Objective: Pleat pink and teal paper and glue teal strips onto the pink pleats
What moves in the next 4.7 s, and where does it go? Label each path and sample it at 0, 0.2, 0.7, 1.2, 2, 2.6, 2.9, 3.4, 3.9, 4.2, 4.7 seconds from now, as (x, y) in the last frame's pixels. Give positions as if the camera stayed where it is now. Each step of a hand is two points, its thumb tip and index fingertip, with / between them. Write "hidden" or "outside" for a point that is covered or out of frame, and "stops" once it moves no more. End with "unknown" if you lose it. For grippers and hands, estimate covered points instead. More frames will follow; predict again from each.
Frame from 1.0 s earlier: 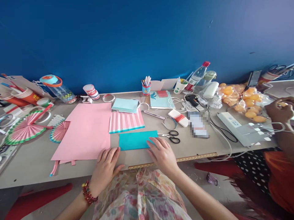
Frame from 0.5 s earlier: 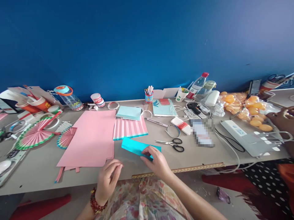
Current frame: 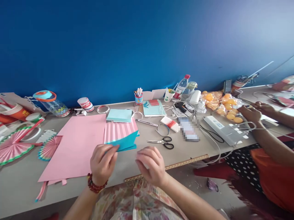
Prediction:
folded teal paper sheet: (123, 143) (124, 150) (127, 152) (133, 151) (134, 152) (134, 153) (134, 152) stops
left hand: (117, 150)/(120, 146) (130, 153)/(132, 154) (129, 160)/(131, 160) (127, 162)/(127, 162) (119, 165)/(120, 165) (117, 162)/(117, 164) (117, 158)/(116, 162) (117, 157)/(115, 159) stops
right hand: (139, 161)/(135, 156) (137, 158)/(132, 156) (138, 158)/(138, 160) (138, 160)/(140, 161) (129, 161)/(132, 162) (128, 162)/(131, 160) (128, 158)/(130, 158) (128, 155)/(129, 156) stops

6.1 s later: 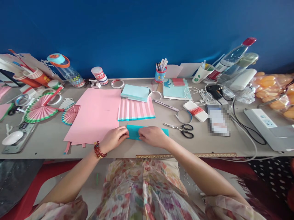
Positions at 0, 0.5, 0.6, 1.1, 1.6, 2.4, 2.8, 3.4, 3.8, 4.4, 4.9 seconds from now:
left hand: (129, 135)/(128, 137) (129, 135)/(128, 137) (129, 136)/(128, 138) (130, 140)/(135, 138) (139, 157)/(139, 139) (141, 154)/(142, 142) (143, 154)/(145, 139) (143, 153)/(146, 139) (142, 153)/(146, 140) (144, 156)/(147, 141) (152, 159)/(153, 141)
right hand: (141, 136)/(141, 137) (141, 136)/(141, 137) (141, 136)/(141, 137) (141, 137)/(142, 136) (141, 136)/(142, 136) (142, 137)/(142, 137) (156, 138)/(156, 140) (157, 138)/(157, 139) (156, 138)/(156, 139) (156, 139)/(156, 140) (159, 140)/(158, 141)

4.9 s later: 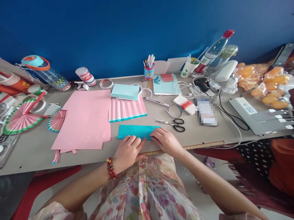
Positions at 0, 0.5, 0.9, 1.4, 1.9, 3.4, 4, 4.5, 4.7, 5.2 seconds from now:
left hand: (146, 157)/(146, 139) (148, 157)/(148, 139) (147, 156)/(150, 141) (147, 156)/(149, 140) (144, 157)/(145, 138) (128, 145)/(131, 144) (129, 142)/(130, 141) (127, 138)/(130, 139) stops
right hand: (152, 137)/(151, 138) (161, 136)/(159, 137) (160, 137)/(160, 138) (151, 150)/(149, 138) (163, 150)/(159, 139) (157, 141)/(153, 139) (156, 137)/(153, 135) (172, 128)/(167, 124) (174, 126)/(170, 123) (159, 103)/(157, 101)

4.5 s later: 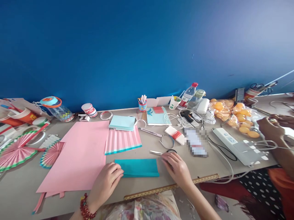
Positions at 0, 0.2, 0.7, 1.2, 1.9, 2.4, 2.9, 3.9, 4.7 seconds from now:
slim utility knife: (152, 133) (152, 133) (150, 132) (150, 132) (166, 165) (168, 169) (169, 170) stops
left hand: (122, 174)/(124, 175) (122, 174)/(125, 176) (122, 173)/(126, 176) (124, 171)/(127, 172) (134, 177)/(138, 168) (157, 201)/(155, 169) (158, 202)/(155, 169) (157, 199)/(156, 169) unknown
right hand: (164, 161)/(160, 157) (166, 159)/(163, 156) (152, 135)/(150, 132) (156, 135)/(152, 132) (170, 168)/(163, 159) (173, 172)/(167, 164) (174, 173)/(167, 166) (176, 176)/(166, 167) (177, 176)/(167, 167)

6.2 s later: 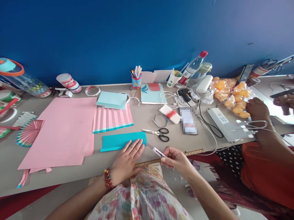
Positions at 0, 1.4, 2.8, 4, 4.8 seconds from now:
left hand: (146, 170)/(145, 145) (145, 168)/(146, 146) (145, 169)/(145, 145) (137, 172)/(137, 146) unknown
right hand: (161, 158)/(165, 159) (166, 153)/(160, 148) (160, 153)/(155, 149) stops

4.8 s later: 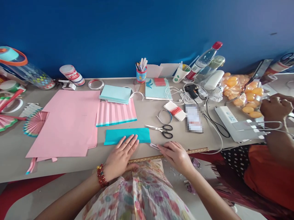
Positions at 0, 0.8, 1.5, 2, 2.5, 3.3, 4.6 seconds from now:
folded teal paper sheet: hidden hidden (127, 136) (127, 136) (127, 137) (125, 129) (125, 121)
slim utility knife: (159, 149) (155, 148) (152, 148) (151, 148) (148, 148) (142, 138) (141, 128)
right hand: (163, 150)/(157, 146) (159, 150)/(154, 146) (155, 150)/(150, 146) (154, 150)/(149, 146) (152, 150)/(147, 146) (144, 141)/(139, 138) (143, 131)/(139, 129)

